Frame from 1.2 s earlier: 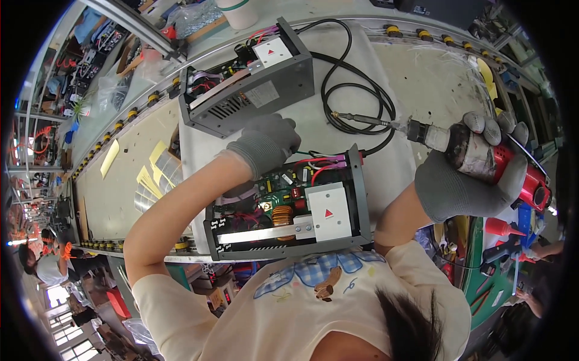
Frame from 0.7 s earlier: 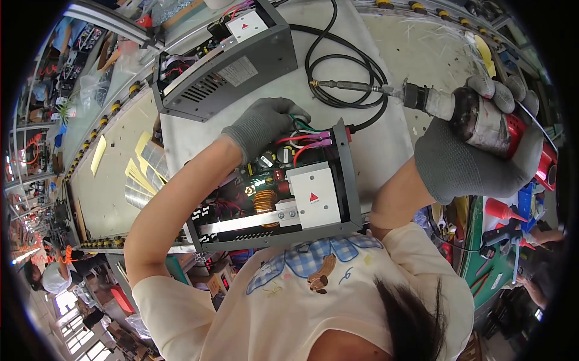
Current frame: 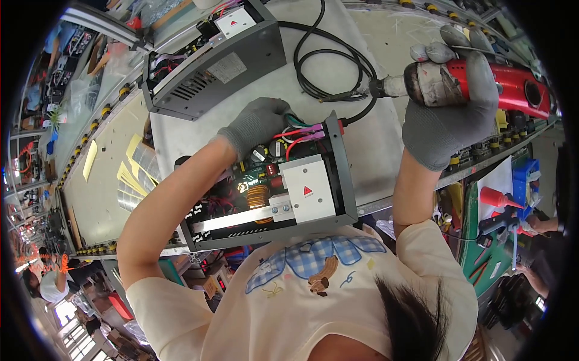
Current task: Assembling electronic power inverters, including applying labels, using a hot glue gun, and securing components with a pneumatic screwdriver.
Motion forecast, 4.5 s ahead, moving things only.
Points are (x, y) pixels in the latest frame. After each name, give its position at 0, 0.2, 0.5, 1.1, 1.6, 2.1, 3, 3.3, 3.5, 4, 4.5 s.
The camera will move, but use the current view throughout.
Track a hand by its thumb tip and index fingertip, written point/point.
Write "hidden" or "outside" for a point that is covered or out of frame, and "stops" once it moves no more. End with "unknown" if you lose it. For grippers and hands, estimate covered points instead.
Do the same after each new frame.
red pneumatic screwdriver: (448, 83) (427, 56) (383, 40) (376, 36) (349, 38) (351, 55) (289, 53) (310, 38) (299, 62) (294, 65) (318, 72)
left hand: (280, 123)/(286, 124) (285, 122)/(286, 120) (286, 126)/(288, 125) (293, 124)/(292, 117) (294, 124)/(293, 119) (292, 124)/(293, 123) (285, 129)/(292, 119) (284, 134)/(290, 129) (281, 127)/(287, 124) (292, 124)/(302, 113) (282, 124)/(299, 111)
right hand: (480, 72)/(470, 37) (441, 40)/(427, 12) (376, 17)/(359, 11) (368, 9)/(348, 7) (322, 32)/(314, 25) (308, 61)/(311, 45) (252, 89)/(261, 53) (272, 55)/(281, 46) (266, 83)/(268, 58) (259, 95)/(268, 64) (265, 89)/(291, 30)

